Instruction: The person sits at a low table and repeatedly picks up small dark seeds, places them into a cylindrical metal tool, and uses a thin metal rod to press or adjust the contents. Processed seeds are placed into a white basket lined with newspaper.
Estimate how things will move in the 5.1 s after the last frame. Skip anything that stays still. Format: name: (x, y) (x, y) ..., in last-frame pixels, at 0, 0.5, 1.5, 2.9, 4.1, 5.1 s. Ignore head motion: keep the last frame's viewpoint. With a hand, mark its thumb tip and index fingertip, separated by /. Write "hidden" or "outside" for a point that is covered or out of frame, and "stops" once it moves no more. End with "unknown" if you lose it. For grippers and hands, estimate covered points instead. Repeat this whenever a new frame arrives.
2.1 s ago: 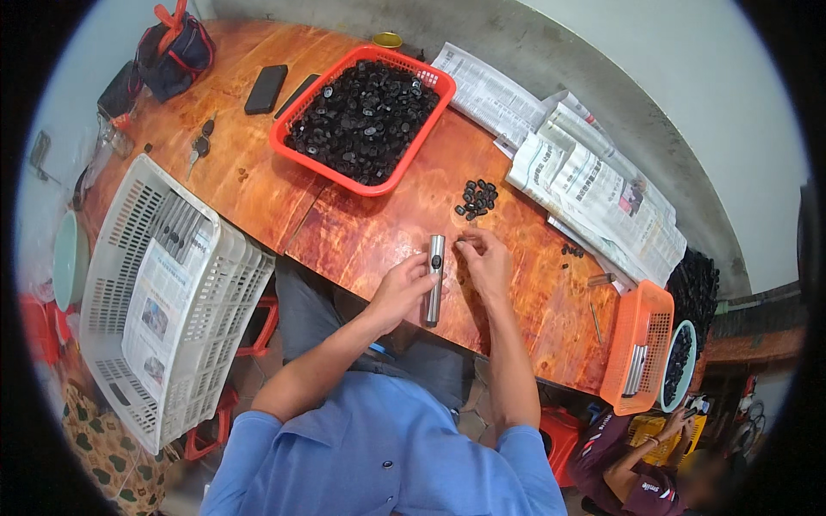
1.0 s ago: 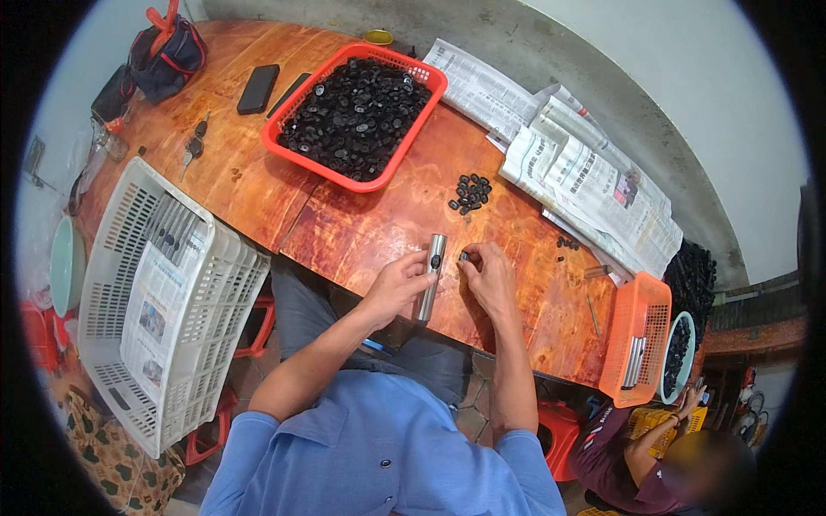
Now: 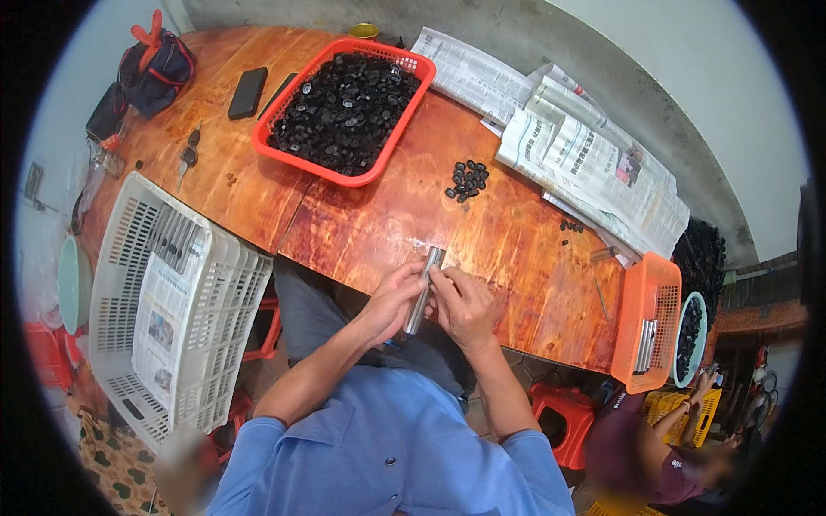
silver metal tube with black button: (423, 290) (423, 316) (455, 305) (474, 264) (466, 273) (449, 301)
left hand: (424, 276)/(434, 270) (434, 290)/(448, 305) (444, 317)/(457, 306) (463, 274)/(471, 254) (457, 282)/(464, 263) (458, 274)/(477, 278)
right hand: (438, 286)/(436, 273) (455, 277)/(448, 269) (465, 306)/(474, 270) (490, 274)/(494, 260) (483, 229)/(504, 216) (431, 307)/(444, 284)

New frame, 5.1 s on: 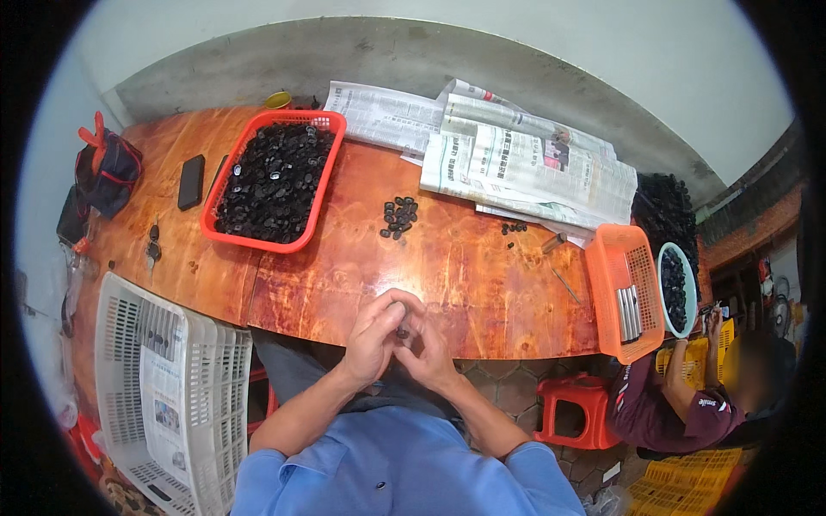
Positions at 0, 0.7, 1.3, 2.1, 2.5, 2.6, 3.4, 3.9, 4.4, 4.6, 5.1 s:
silver metal tube with black button: (403, 333) (408, 351) (412, 353) (409, 367) (410, 349) (410, 348) (394, 340) (404, 367) (411, 325) (401, 331) (408, 333)
left hand: (395, 308)/(417, 306) (422, 325)/(419, 340) (444, 348)/(435, 340) (419, 331)/(436, 338) (386, 325)/(423, 327) (389, 332)/(424, 329) (413, 338)/(415, 316) (406, 318)/(408, 348) (392, 324)/(396, 303) (402, 336)/(404, 315) (406, 347)/(401, 319)
right hand: (393, 342)/(399, 319) (386, 353)/(395, 346) (402, 347)/(398, 335) (387, 389)/(391, 381) (382, 371)/(385, 363) (382, 370)/(386, 359) (387, 358)/(390, 338) (381, 369)/(388, 363) (392, 358)/(394, 352) (387, 363)/(388, 355) (391, 361)/(394, 328)

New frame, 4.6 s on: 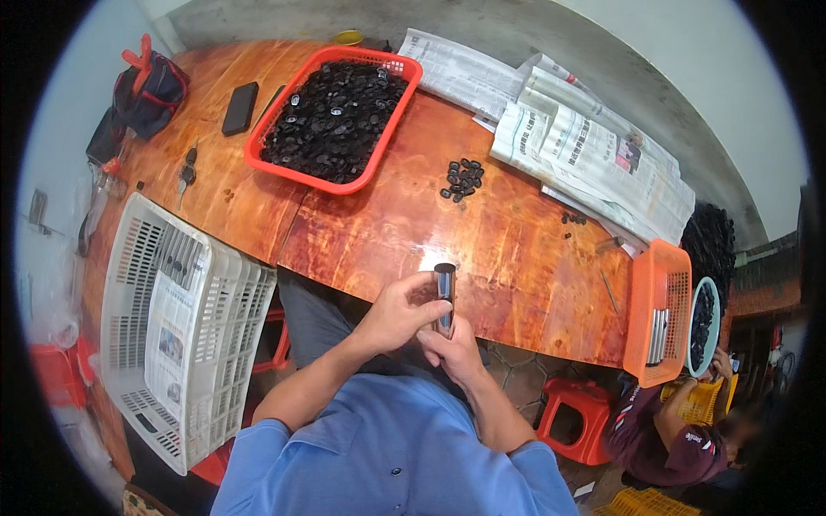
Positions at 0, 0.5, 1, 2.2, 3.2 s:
silver metal tube with black button: (444, 301) (451, 303) (445, 296) (415, 330) (206, 262)
left hand: (445, 306)/(451, 284) (447, 319)/(449, 288) (442, 320)/(435, 281) (378, 353)/(377, 329) (208, 278)/(200, 273)
right hand: (422, 332)/(423, 322) (424, 329)/(435, 295) (424, 327)/(433, 313) (430, 330)/(428, 316) (433, 278)/(429, 272)

